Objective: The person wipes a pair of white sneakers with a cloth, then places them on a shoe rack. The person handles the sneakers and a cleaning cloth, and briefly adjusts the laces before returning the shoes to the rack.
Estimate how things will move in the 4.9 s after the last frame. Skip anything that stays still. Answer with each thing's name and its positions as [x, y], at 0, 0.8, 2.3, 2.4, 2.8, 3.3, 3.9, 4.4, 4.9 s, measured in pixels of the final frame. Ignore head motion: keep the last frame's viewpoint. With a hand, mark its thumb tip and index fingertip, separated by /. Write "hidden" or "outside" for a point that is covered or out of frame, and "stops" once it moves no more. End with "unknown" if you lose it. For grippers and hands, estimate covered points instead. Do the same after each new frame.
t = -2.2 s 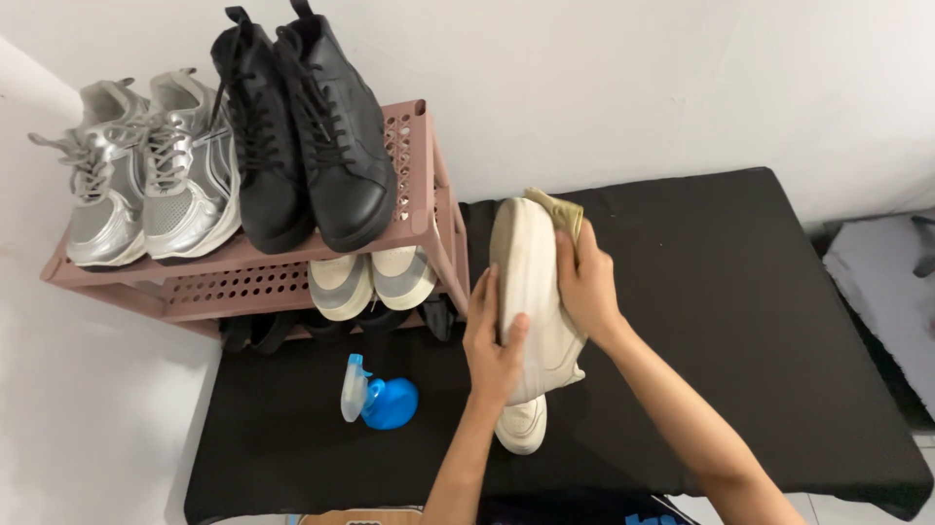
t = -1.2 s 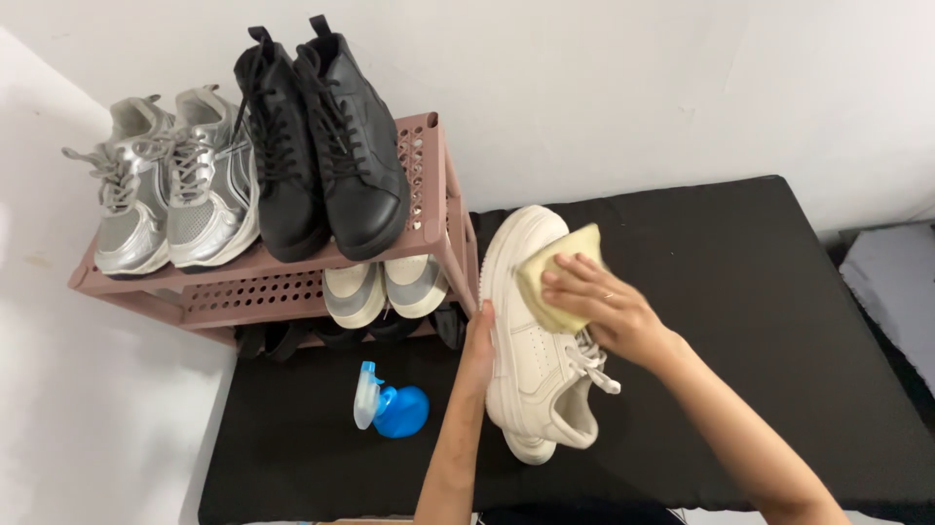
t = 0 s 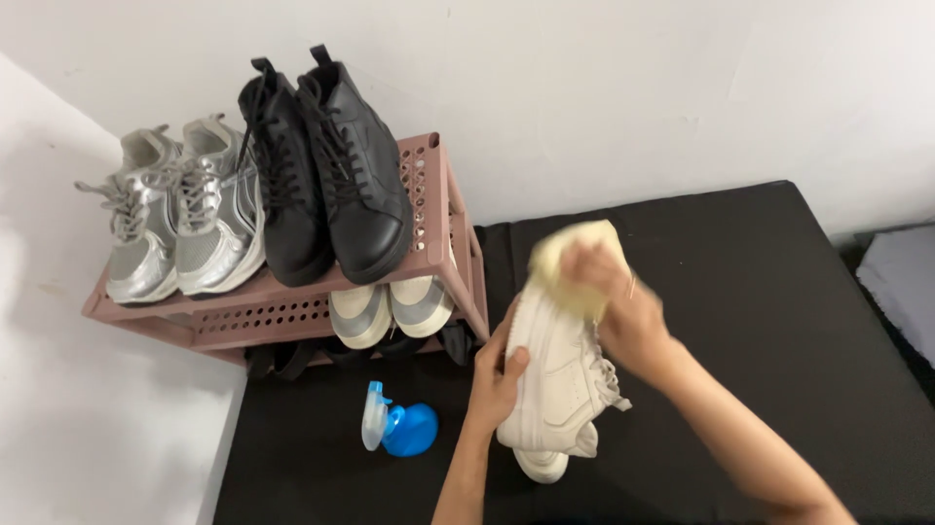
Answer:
white sneaker: [560, 354] [557, 348] [531, 315] [532, 314] [527, 296] [532, 292] [548, 300] [542, 323] [547, 320]
yellow cleaning cloth: [579, 268] [553, 286] [560, 410] [584, 389] [558, 323] [566, 322] [655, 317] [549, 274] [549, 251]
left hand: [526, 348]/[517, 305] [533, 340]/[525, 308] [518, 314]/[492, 276] [524, 313]/[490, 269] [499, 299]/[484, 269] [497, 282]/[493, 257] [523, 302]/[505, 269] [516, 324]/[492, 287] [523, 324]/[503, 276]
right hand: [580, 292]/[570, 270] [576, 312]/[545, 304] [582, 436]/[546, 431] [612, 385]/[583, 371] [561, 355]/[529, 337] [589, 359]/[549, 336] [671, 334]/[674, 310] [559, 307]/[548, 267] [561, 272]/[546, 245]

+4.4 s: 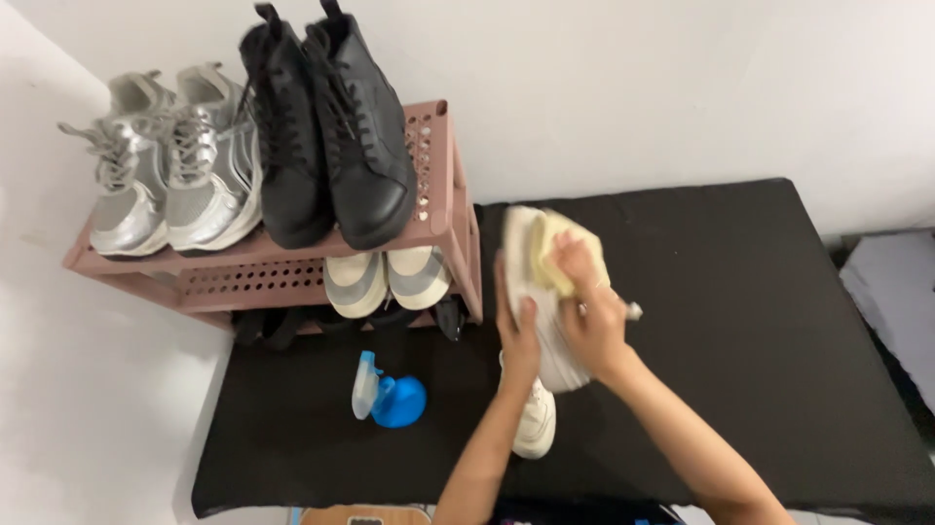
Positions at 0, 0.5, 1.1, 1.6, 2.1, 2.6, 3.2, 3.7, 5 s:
white sneaker: [551, 303] [558, 300] [542, 311] [552, 318] [539, 316] [544, 336] [558, 357] [557, 352] [539, 313]
yellow cleaning cloth: [564, 254] [568, 229] [543, 275] [550, 272] [567, 287] [575, 255] [547, 294] [560, 273] [574, 380]
left hand: [526, 302]/[503, 265] [535, 301]/[517, 253] [513, 290]/[496, 252] [519, 317]/[510, 266] [492, 297]/[515, 277] [490, 301]/[530, 289] [522, 308]/[534, 284] [529, 308]/[530, 282] [504, 278]/[499, 252]
right hand: [571, 288]/[564, 247] [578, 252]/[567, 222] [552, 301]/[529, 264] [559, 307]/[529, 282] [575, 312]/[553, 283] [587, 277]/[557, 266] [569, 315]/[538, 302] [579, 299]/[552, 279] [589, 403]/[569, 400]

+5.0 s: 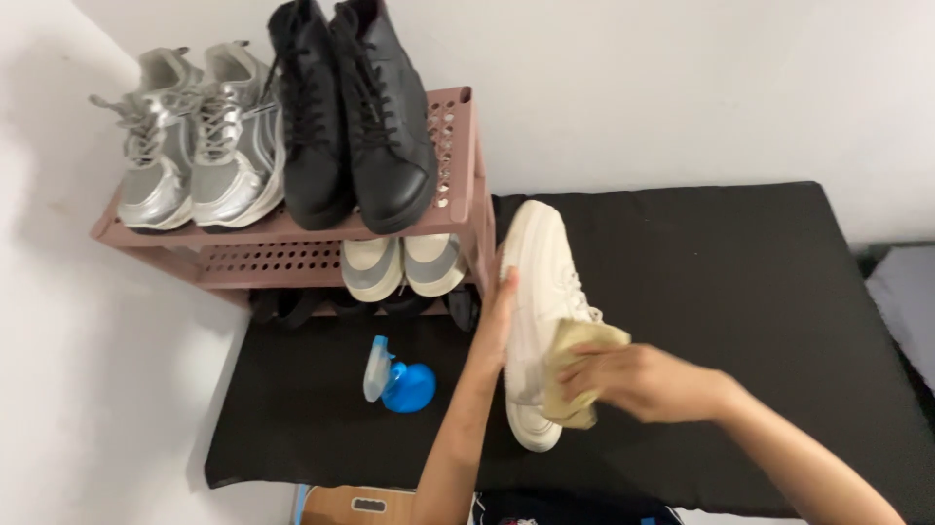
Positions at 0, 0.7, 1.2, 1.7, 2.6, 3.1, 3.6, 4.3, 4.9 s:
white sneaker: [548, 303] [566, 288] [550, 282] [576, 304] [547, 310] [544, 312] [551, 316] [557, 335] [556, 329]
yellow cleaning cloth: [581, 370] [608, 367] [605, 317] [595, 315] [628, 300] [592, 239] [604, 230] [602, 241] [583, 223]
left hand: [515, 267]/[510, 241] [543, 257]/[514, 225] [530, 298]/[478, 252] [553, 357]/[523, 281] [545, 317]/[533, 297] [536, 302]/[521, 287] [544, 313]/[532, 301] [551, 328]/[540, 316] [541, 315]/[528, 309]
right hand: [596, 394]/[576, 390] [620, 395]/[598, 382] [621, 294]/[605, 287] [603, 316]/[589, 303] [650, 291]/[629, 280] [594, 269]/[589, 237] [594, 262]/[588, 226] [593, 259]/[590, 234] [594, 233]/[589, 230]

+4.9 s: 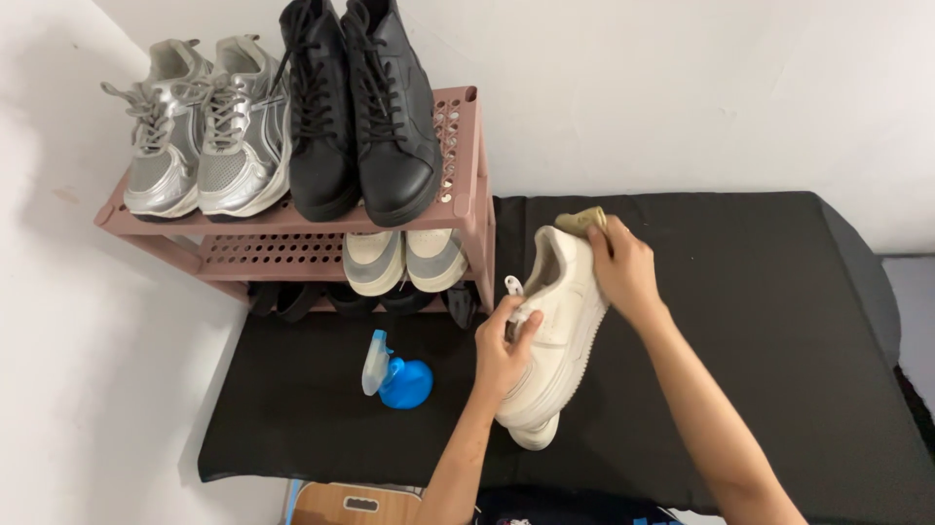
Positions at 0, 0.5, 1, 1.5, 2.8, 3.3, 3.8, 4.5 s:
white sneaker: [555, 327] [548, 321] [605, 348] [597, 376] stops
yellow cleaning cloth: [583, 223] [586, 314] [636, 305] [626, 345] [469, 402] stops
blue spray bottle: [397, 378] [397, 378] [397, 378] [397, 378] [404, 387] [405, 395] stops
left hand: [540, 313]/[528, 307] [527, 296]/[522, 294] [609, 323]/[597, 316] [609, 356]/[601, 347] [418, 392]/[403, 362] [418, 413]/[388, 379] [412, 469]/[419, 460] [552, 381]/[514, 331]
right hand: [593, 233]/[589, 231] [587, 338]/[581, 310] [645, 297]/[638, 297] [626, 324]/[629, 332] [456, 388]/[466, 374] [455, 399]/[481, 380] [592, 377]/[581, 369] [620, 363]/[632, 349]

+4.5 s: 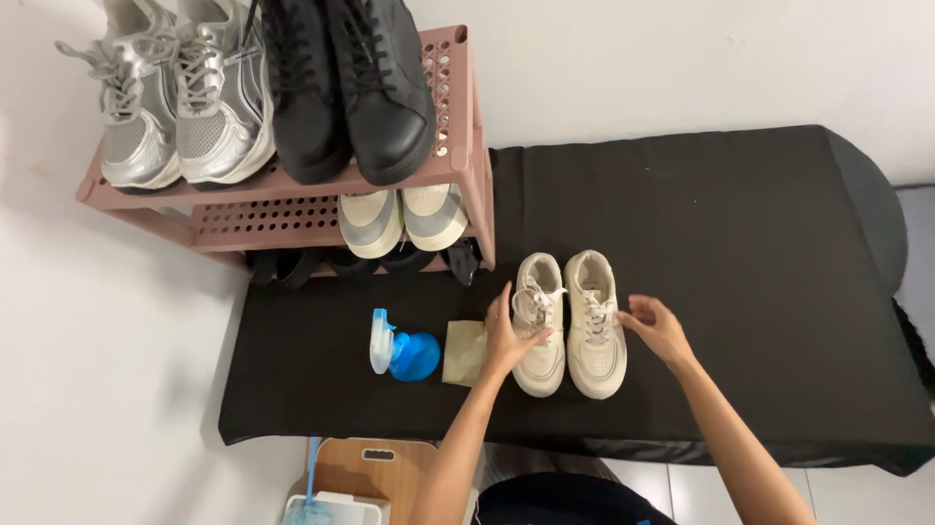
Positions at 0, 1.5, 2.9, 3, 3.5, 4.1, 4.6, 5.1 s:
left hand: [550, 335]/[510, 288] [532, 300]/[527, 296] [599, 304]/[601, 291] [599, 294]/[599, 287] [608, 284]/[608, 271] [617, 315]/[612, 293] [581, 284]/[581, 282] [586, 286]/[582, 282]
right hand: [619, 314]/[631, 299] [563, 313]/[568, 305] [615, 308]/[615, 299] [616, 306]/[615, 304] [611, 299]/[608, 282] [633, 311]/[632, 303] [598, 305]/[604, 293] [613, 296]/[613, 284]

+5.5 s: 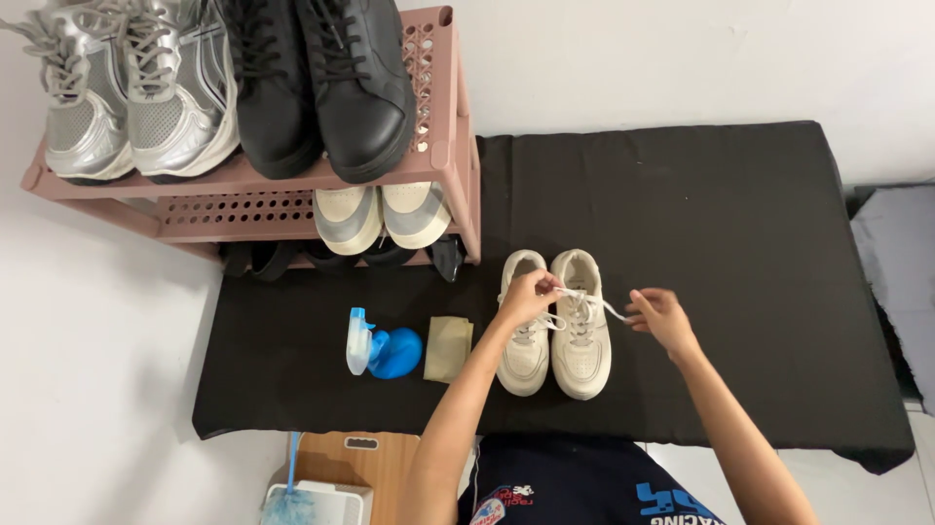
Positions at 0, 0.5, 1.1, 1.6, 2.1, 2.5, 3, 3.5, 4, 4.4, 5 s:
white sneaker: [580, 325] [580, 325] [580, 325] [581, 330] [575, 321] [590, 301] [609, 267] [601, 267] [395, 306] [292, 334] [297, 296]
white sneaker: [523, 328] [523, 328] [523, 328] [524, 328] [520, 321] [523, 303] [525, 282] [501, 299] [237, 370] [162, 368] [211, 304]
left hand: [562, 294]/[558, 287] [558, 307]/[551, 304] [555, 322]/[552, 300] [524, 362]/[496, 331] [518, 360]/[487, 323] [511, 353]/[490, 311] [518, 349]/[496, 288] [488, 387]/[457, 313] [194, 495]/[193, 394] [106, 453]/[135, 381] [163, 354]/[194, 314]
right hand: [635, 291]/[640, 294] [605, 315]/[607, 313] [618, 342]/[621, 318] [592, 358]/[601, 332] [589, 356]/[594, 315] [609, 340]/[618, 295] [641, 321]/[650, 260] [632, 341]/[631, 270] [388, 407]/[401, 324] [255, 407]/[291, 339] [258, 342]/[291, 299]

